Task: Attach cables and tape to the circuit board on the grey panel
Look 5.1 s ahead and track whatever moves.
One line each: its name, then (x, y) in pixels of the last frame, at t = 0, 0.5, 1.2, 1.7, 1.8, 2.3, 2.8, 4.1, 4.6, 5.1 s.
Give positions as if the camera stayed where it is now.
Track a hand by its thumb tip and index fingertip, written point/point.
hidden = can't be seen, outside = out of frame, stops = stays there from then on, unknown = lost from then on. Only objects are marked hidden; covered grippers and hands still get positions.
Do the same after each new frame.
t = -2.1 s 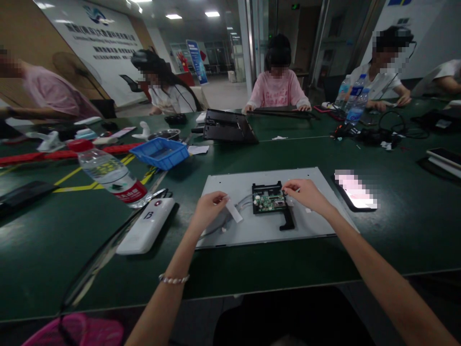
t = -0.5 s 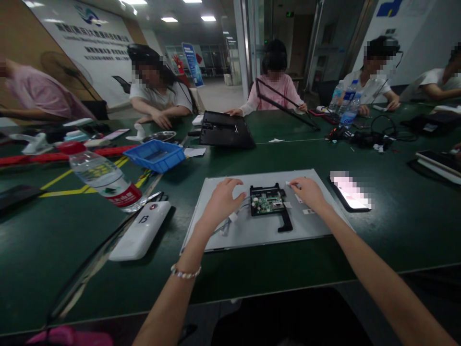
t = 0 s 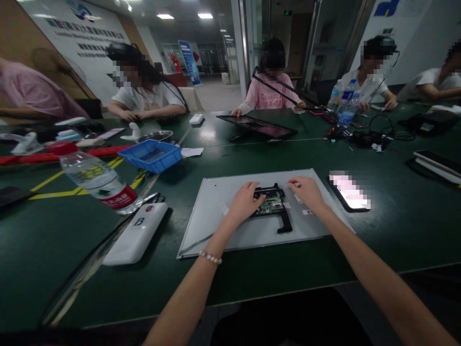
long white tape strip: (225, 209) (225, 209) (225, 209) (225, 209) (225, 209) (225, 209) (225, 209) (225, 209) (229, 214) (215, 209)
small white tape piece: (290, 184) (266, 185) stops
small translucent white tape piece: (287, 206) (287, 206) (287, 206) (287, 205) (288, 204) (295, 198) (288, 201) (288, 205) stops
left hand: (264, 195)/(261, 184) (263, 197)/(259, 183) (264, 197)/(259, 183) (264, 197)/(259, 183) (264, 197)/(259, 183) (265, 196)/(259, 182) (269, 196)/(277, 189) (233, 194)/(235, 183) (222, 206)/(226, 198) (207, 199)/(212, 199)
right hand: (291, 184)/(287, 183) (270, 186)/(267, 187) (290, 193)/(284, 191) (290, 205)/(287, 204) (292, 203)/(289, 203) (297, 197)/(296, 197) (292, 200)/(289, 200) (291, 195)/(286, 195) stops

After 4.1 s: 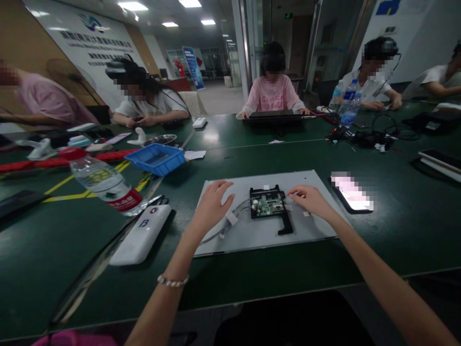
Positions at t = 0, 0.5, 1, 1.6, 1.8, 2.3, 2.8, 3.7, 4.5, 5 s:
long white tape strip: (231, 216) (230, 215) (217, 210) (209, 213) stops
small white tape piece: (266, 187) (266, 187) (266, 187) (267, 186) (267, 183) (266, 176) (264, 180) (264, 180) (264, 180) (274, 176)
small translucent white tape piece: (288, 206) (288, 206) (288, 206) (291, 201) (302, 198) (306, 192) (303, 193) (302, 194) hidden hidden
left hand: (234, 196)/(236, 185) (224, 207)/(228, 200) (209, 201)/(214, 200) (266, 191)/(268, 187) (268, 186)/(267, 189) (266, 180)/(264, 183) (255, 189)/(255, 180) (256, 195)/(257, 186) stops
right hand: (292, 196)/(287, 196) (291, 198)/(286, 197) (294, 197)/(290, 196) (293, 202)/(293, 204) (303, 199)/(305, 201) (307, 194)/(309, 188) (308, 193)/(304, 190) (306, 194)/(302, 189) (270, 183)/(267, 179) (275, 177)/(273, 178)

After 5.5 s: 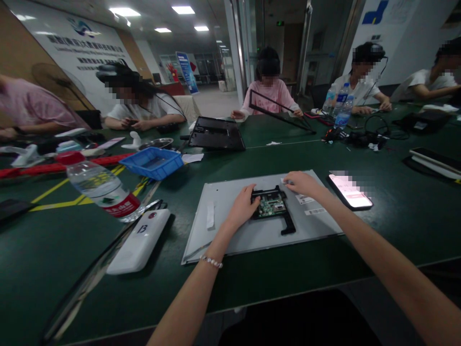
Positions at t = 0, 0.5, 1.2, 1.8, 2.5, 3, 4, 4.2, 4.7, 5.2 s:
long white tape strip: (210, 215) (210, 215) (210, 215) (210, 215) (210, 215) (210, 215) (210, 215) (211, 215) (211, 216) (230, 217)
small white tape piece: (284, 181) (274, 183) (272, 188) stops
small translucent white tape piece: hidden hidden hidden (300, 194) (305, 195) (291, 202) (289, 201) (289, 206) stops
left hand: (259, 197)/(257, 185) (260, 198)/(258, 185) (259, 199)/(257, 186) (261, 196)/(259, 183) (273, 205)/(278, 194) (283, 212)/(289, 201) (282, 209)/(288, 199) (248, 191)/(251, 183) (216, 206)/(216, 204) (229, 205)/(229, 206)
right hand: (287, 185)/(284, 183) (276, 183)/(274, 184) (274, 193)/(272, 191) (300, 192)/(295, 186) (311, 195)/(306, 192) (295, 202)/(290, 197) (293, 197)/(286, 193) (293, 196)/(286, 193) (291, 200)/(284, 199) (291, 198)/(284, 197)

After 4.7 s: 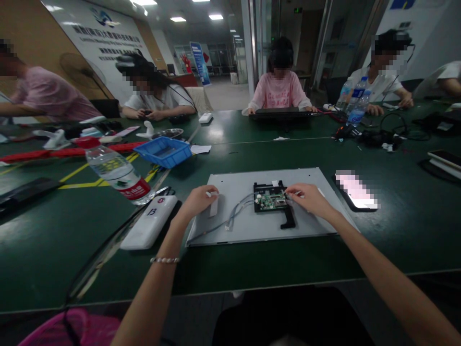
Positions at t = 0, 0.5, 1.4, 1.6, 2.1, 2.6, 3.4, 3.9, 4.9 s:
long white tape strip: (214, 205) (231, 208) (236, 212) (236, 212) (236, 213) (232, 205) (227, 195) stops
small white tape piece: (275, 183) (275, 183) (275, 183) (275, 183) (275, 183) (275, 183) (275, 183) (274, 182) (288, 176)
small translucent white tape piece: (290, 202) (290, 202) (291, 200) (290, 200) (297, 194) (306, 191) (301, 193) hidden hidden
left hand: (218, 196)/(219, 194) (231, 196)/(231, 197) (240, 220)/(239, 209) (241, 220)/(239, 208) (239, 219)/(241, 216) (226, 202)/(230, 201) (228, 206)/(230, 206) stops
right hand: (292, 196)/(285, 194) (292, 193)/(285, 192) (296, 200)/(290, 196) (293, 205)/(289, 200) (301, 195)/(300, 196) (310, 191)/(309, 191) (300, 188)/(295, 181) (278, 183)/(275, 185) (293, 177)/(290, 177)

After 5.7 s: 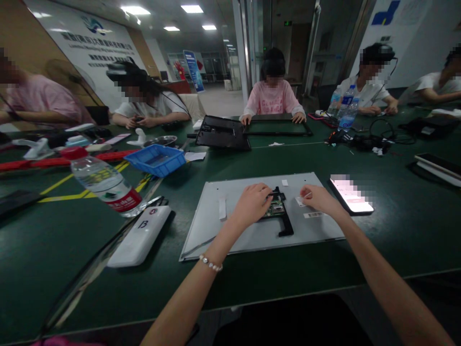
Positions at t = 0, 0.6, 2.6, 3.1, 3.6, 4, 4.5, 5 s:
small white tape piece: (285, 183) (285, 183) (285, 183) (285, 183) (284, 182) (282, 182) (272, 189) (272, 188)
small translucent white tape piece: (300, 198) (299, 200) (288, 207) stops
left hand: (271, 197)/(272, 195) (281, 207)/(284, 202) (284, 215)/(288, 209) (283, 216)/(287, 209) (282, 216)/(287, 209) (283, 216)/(286, 206) (283, 217)/(286, 207) (225, 193)/(229, 187)

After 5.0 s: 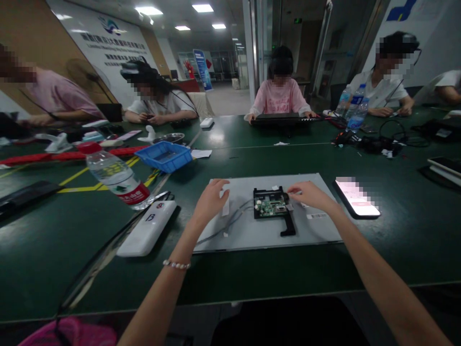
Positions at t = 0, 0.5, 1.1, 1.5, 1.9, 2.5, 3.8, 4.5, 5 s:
small white tape piece: (275, 187) (275, 187) (284, 176) (284, 179) (284, 179) (284, 179) (283, 179) (263, 188) (265, 187)
small translucent white tape piece: (290, 206) (293, 202) (311, 195) (306, 197) (305, 200) hidden hidden hidden hidden
left hand: (229, 191)/(233, 185) (261, 190)/(263, 184) (281, 178)/(280, 180) (272, 178)/(273, 177) (229, 190)/(230, 183) (223, 196)/(227, 194) (271, 217)/(272, 203) stops
right hand: (292, 195)/(287, 194) (298, 204)/(297, 204) (314, 194)/(314, 195) (308, 200)/(306, 197) (309, 203)/(306, 203) (292, 190)/(289, 184) (285, 183)/(286, 184) (264, 191)/(264, 192) (265, 189)/(263, 191)

